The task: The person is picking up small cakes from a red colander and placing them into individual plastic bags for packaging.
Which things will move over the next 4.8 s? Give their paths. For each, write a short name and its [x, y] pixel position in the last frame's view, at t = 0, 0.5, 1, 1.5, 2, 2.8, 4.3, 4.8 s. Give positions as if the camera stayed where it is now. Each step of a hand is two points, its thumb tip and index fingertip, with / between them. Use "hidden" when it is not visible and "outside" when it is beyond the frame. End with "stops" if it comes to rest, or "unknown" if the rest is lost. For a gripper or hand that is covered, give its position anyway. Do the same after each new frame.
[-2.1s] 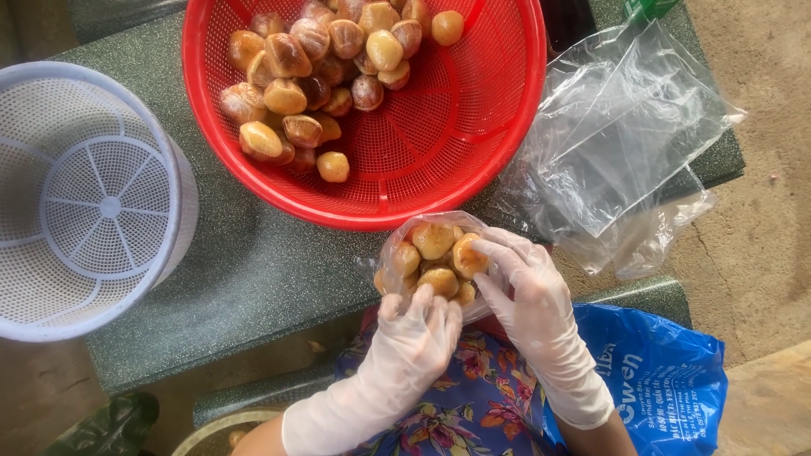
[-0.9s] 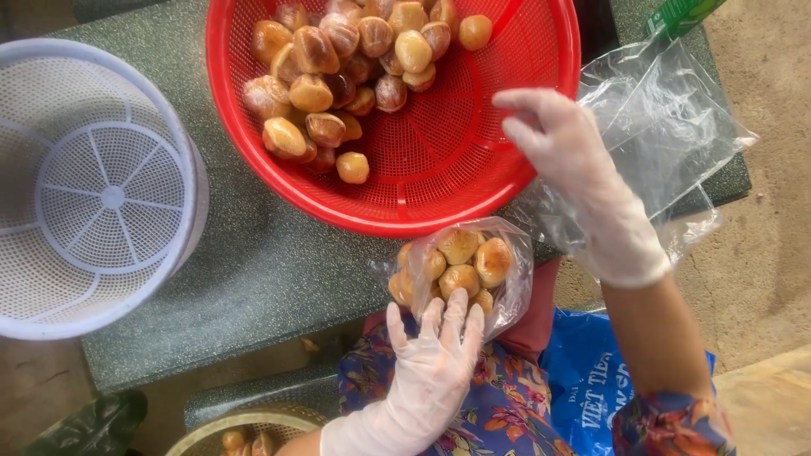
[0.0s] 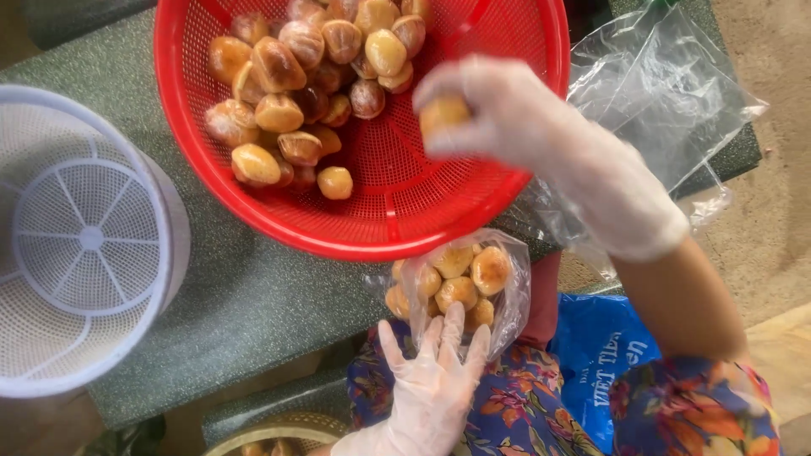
round golden cake: [444, 117] [463, 193] [480, 257] [495, 312] [496, 313] [498, 315] hidden hidden
pale yellow oval cake: [385, 52] [385, 52] [385, 52] [385, 52] [385, 52] [385, 52] [472, 322] [470, 328]
left hand: [454, 354]/[481, 326] [455, 356]/[484, 331] [457, 350]/[486, 331] [476, 356]/[474, 331] [461, 344]/[460, 329] [475, 356]/[460, 316] [453, 361]/[459, 347] [461, 357]/[459, 333]
right hand: [433, 154]/[421, 115] [491, 304]/[484, 304] [487, 316]/[488, 317] [523, 355]/[494, 320] [495, 331]/[462, 316] [448, 135]/[430, 119] [461, 342]/[449, 319] [462, 332]/[457, 328]

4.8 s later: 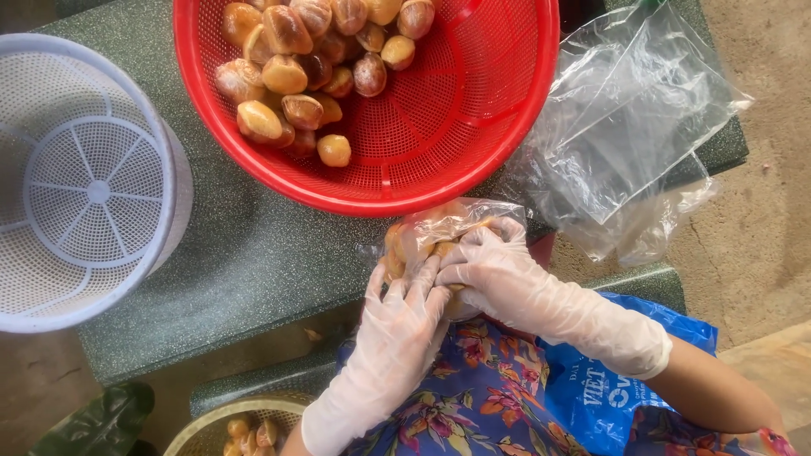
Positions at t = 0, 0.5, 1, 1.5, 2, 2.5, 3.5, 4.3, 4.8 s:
pale yellow oval cake: [455, 292] [453, 297] [449, 296] [446, 292] [444, 291] [447, 287] [450, 271] hidden hidden
small golden cake: [398, 52] [398, 52] [398, 52] [398, 52] [398, 52] [398, 52] [403, 73] [432, 273] [437, 278]
left hand: [444, 315]/[442, 290] [437, 307]/[437, 288] [434, 295]/[418, 270] [414, 303]/[434, 272] [415, 293]/[427, 262] [420, 275]/[424, 232] [417, 279]/[415, 234] [413, 293]/[424, 235] [407, 291]/[432, 238]
right hand: [447, 295]/[442, 291] [443, 291]/[436, 267] [439, 288]/[432, 267] [435, 281]/[430, 258] [436, 278]/[431, 255] [447, 94]/[428, 86] [395, 86]/[407, 79] [428, 292]/[421, 254] [427, 272]/[428, 256]

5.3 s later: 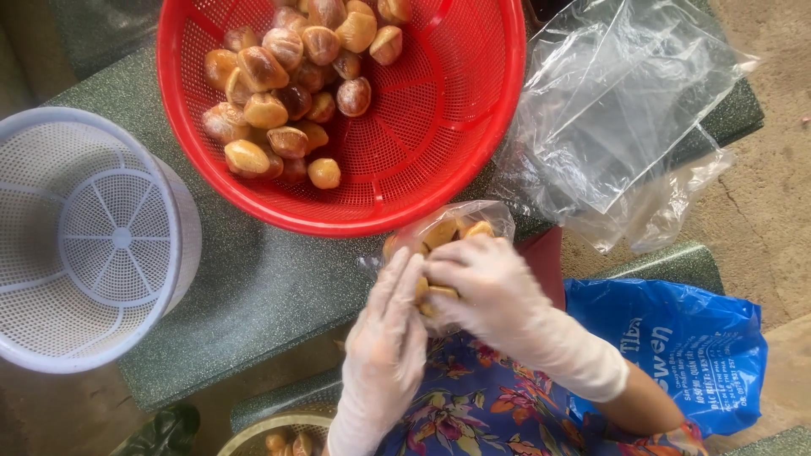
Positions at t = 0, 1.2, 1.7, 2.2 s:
clear plastic bag filled with cakes: [446, 253] [442, 283] [431, 289] [449, 286]
small golden cake: [433, 298] [410, 295] [393, 308] hidden
cake with browned top: [479, 233] [472, 257] [467, 265] hidden
left hand: [404, 310]/[410, 261] [393, 291]/[392, 302] [348, 313]/[338, 313] [417, 325]/[428, 284]
right hand: [436, 293]/[432, 266] [504, 248]/[506, 244] [561, 278]/[585, 266] [543, 308]/[553, 296]

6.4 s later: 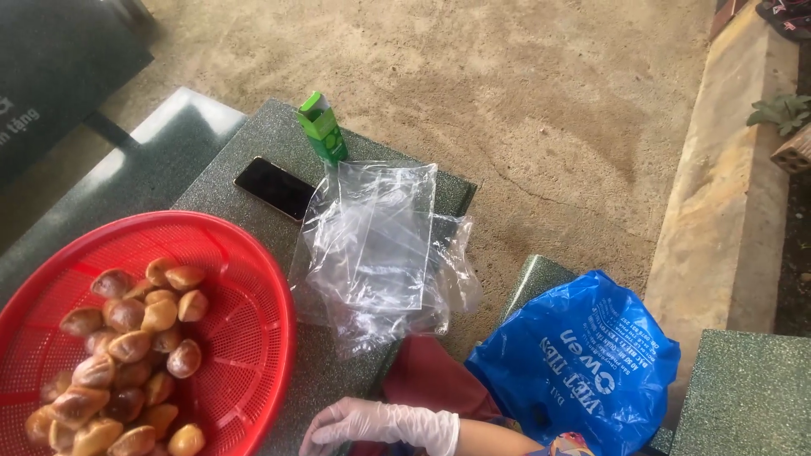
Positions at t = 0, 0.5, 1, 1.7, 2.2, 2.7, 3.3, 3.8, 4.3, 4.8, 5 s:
empty clear plastic bag: hidden hidden hidden outside outside outside [338, 438] outside [383, 411] [358, 411] [344, 409]
right hand: [312, 438]/[303, 452] [313, 439]/[304, 450] [315, 442]/[308, 452] outside [379, 397]/[372, 394] [397, 411]/[404, 393] [396, 453]/[386, 447] outside outside outside outside

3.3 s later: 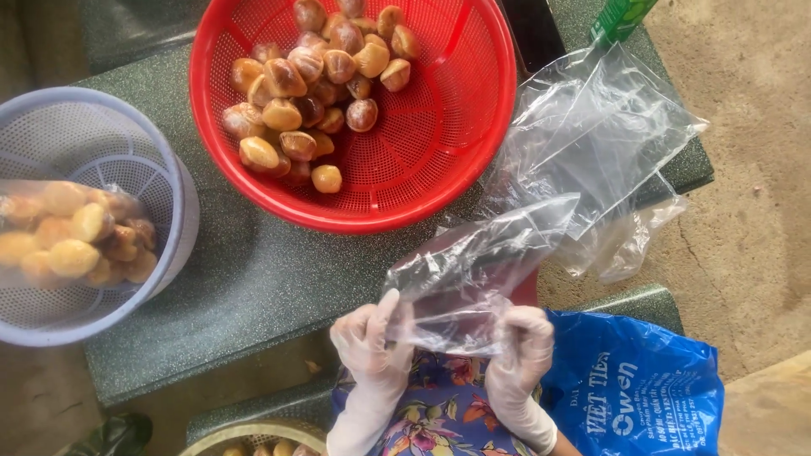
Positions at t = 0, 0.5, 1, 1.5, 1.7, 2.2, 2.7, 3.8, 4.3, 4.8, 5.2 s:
empty clear plastic bag: [471, 279] [437, 282] [525, 291] [520, 273] [506, 262] [537, 274] [490, 313] [468, 299] [459, 310] [432, 316] [435, 324]
left hand: [401, 297]/[389, 296] [358, 291]/[367, 291] [440, 300]/[440, 294] [415, 284]/[437, 281] [396, 271]/[403, 271] [456, 301]/[455, 278] [438, 312]/[442, 337] [438, 356]/[465, 355] [385, 336]/[413, 294] [390, 350]/[415, 294] [399, 336]/[419, 297]
right hand: [505, 328]/[507, 318] [481, 340]/[466, 346] [494, 331]/[475, 354] [533, 342]/[492, 350] [530, 337]/[504, 361] [547, 324]/[522, 343] [557, 294]/[563, 321] [525, 292]/[519, 306] [552, 285]/[531, 264] [453, 357]/[420, 287] [435, 371]/[404, 332]

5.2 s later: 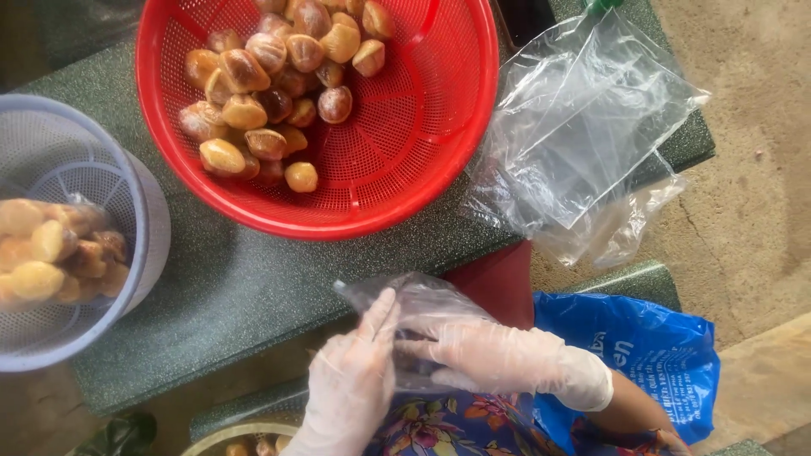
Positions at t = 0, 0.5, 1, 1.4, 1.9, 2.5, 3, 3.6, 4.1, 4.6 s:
empty clear plastic bag: [412, 329] [425, 360] [413, 321] [367, 346] [361, 362] [403, 335] [392, 309] [374, 304] [349, 294] [376, 295]
left hand: [376, 342]/[394, 301] [363, 365]/[389, 309] [386, 354]/[413, 306] [300, 384]/[313, 330] [296, 389]/[317, 372] [339, 371]/[352, 316] [368, 353]/[362, 298] [344, 353]/[340, 306] [321, 343]/[317, 294] [335, 329]/[344, 277]
right hand: [413, 378]/[378, 341] [520, 371]/[479, 372] [443, 328]/[427, 286] [603, 364]/[576, 341] [450, 269]/[444, 248] [449, 198]/[421, 187] [374, 313]/[347, 298] [410, 312]/[355, 267] [342, 285]/[333, 271] [411, 315]/[348, 288]

